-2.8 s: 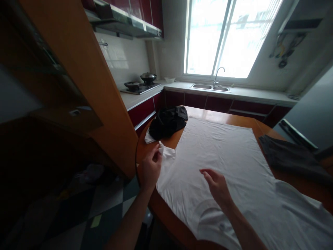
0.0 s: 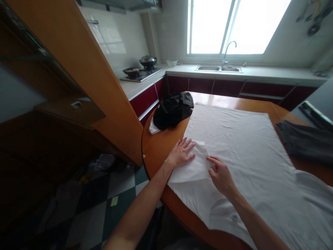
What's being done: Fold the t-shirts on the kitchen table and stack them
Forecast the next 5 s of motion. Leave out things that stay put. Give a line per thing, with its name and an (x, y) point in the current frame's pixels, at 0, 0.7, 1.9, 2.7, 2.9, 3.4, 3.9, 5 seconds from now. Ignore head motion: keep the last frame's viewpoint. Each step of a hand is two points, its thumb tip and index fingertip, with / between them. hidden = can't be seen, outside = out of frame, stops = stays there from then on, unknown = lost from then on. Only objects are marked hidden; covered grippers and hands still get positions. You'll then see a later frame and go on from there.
left hand: (195, 156)/(196, 143) (180, 139)/(183, 136) (183, 147)/(190, 143) (190, 169)/(192, 156) (190, 172)/(192, 157) (187, 147)/(188, 140) (177, 140)/(179, 133) (188, 151)/(190, 142)
right hand: (211, 170)/(204, 158) (201, 142)/(204, 142) (194, 155)/(194, 144) unknown

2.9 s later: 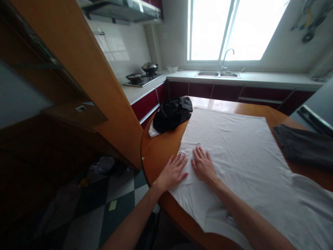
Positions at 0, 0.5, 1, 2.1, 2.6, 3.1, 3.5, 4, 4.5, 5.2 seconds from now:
white t-shirt: (232, 158) (232, 158) (232, 158) (232, 158) (232, 158) (232, 158) (232, 158) (225, 150) (224, 148) (226, 147)
left hand: (188, 174)/(190, 159) (185, 150)/(187, 143) (176, 143)/(177, 136) (186, 153)/(188, 145) (178, 142)/(180, 135) (184, 166)/(189, 159) (195, 165)/(200, 157) (244, 177)/(253, 174) (242, 166)/(248, 166) (246, 177)/(251, 175)

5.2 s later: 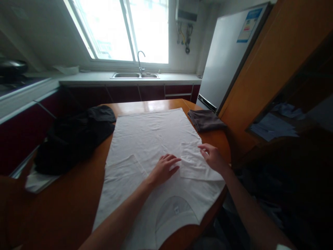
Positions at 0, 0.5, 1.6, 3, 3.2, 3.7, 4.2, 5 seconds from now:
left hand: (180, 167)/(183, 161) (185, 180)/(186, 179) (185, 179)/(186, 179) (182, 169)/(185, 171) (182, 169)/(184, 170) (176, 160)/(178, 162) stops
right hand: (201, 150)/(196, 147) (199, 143)/(195, 142) (207, 157)/(203, 155) (203, 146)/(202, 138) (194, 149)/(196, 141) (187, 154)/(189, 144) (187, 151)/(191, 142) (184, 157)/(188, 146)

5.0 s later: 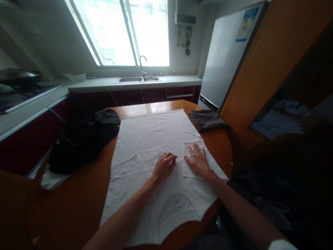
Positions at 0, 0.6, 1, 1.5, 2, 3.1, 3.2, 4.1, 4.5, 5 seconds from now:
white t-shirt: (156, 151) (156, 151) (156, 151) (156, 151) (156, 151) (162, 156) (163, 156) (163, 146) (162, 141) (162, 138)
left hand: (175, 159)/(179, 159) (175, 159)/(179, 159) (174, 156)/(178, 157) (143, 226)/(148, 221) (140, 245)/(151, 239) (105, 232)/(113, 225) (106, 219)/(110, 213) (116, 173)/(116, 173) (109, 154)/(108, 154) (116, 145)/(115, 145)
right hand: (185, 156)/(189, 146) (190, 154)/(194, 145) (192, 158)/(195, 148) (202, 189)/(198, 189) (209, 211)/(200, 204) (218, 182)/(213, 181) (214, 172)/(210, 172) (203, 148)/(206, 151) (201, 129)/(200, 130) (193, 125)/(193, 126)

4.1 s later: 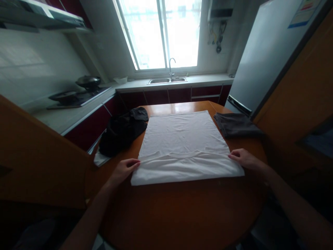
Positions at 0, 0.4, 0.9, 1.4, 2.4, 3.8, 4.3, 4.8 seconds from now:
white t-shirt: (183, 146) (183, 140) (182, 137) (182, 137) (182, 136) (182, 140) (184, 182) (183, 179)
left hand: (141, 163)/(142, 163) (138, 146)/(137, 146) (144, 138)/(143, 138) (146, 138)/(145, 136) (164, 146)/(164, 138) (133, 170)/(140, 168) (98, 228)/(104, 219) (104, 171)/(104, 167)
right hand: (228, 156)/(230, 160) (227, 135)/(226, 135) (218, 129)/(217, 129) (214, 130)/(213, 129) (198, 140)/(199, 132) (231, 160)/(227, 159) (267, 204)/(262, 203) (242, 147)/(239, 146)

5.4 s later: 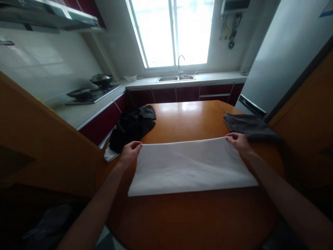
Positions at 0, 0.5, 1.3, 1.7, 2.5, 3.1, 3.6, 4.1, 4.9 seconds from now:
white t-shirt: (188, 167) (190, 168) (190, 168) (190, 168) (187, 166) (173, 173) (172, 170) (167, 167) (163, 170)
left hand: (144, 145)/(143, 145) (164, 148)/(165, 141) (179, 157)/(179, 147) (156, 155)/(153, 146) (205, 180)/(205, 164) (187, 156)/(188, 146) (187, 163)/(189, 150) (155, 158)/(155, 144) (143, 170)/(144, 158)
right hand: (225, 138)/(225, 137) (208, 144)/(206, 137) (217, 147)/(219, 140) (217, 147)/(218, 140) (240, 163)/(240, 165) (200, 160)/(200, 157) (207, 156)/(203, 155) (199, 165)/(194, 161) (187, 191)/(175, 184)

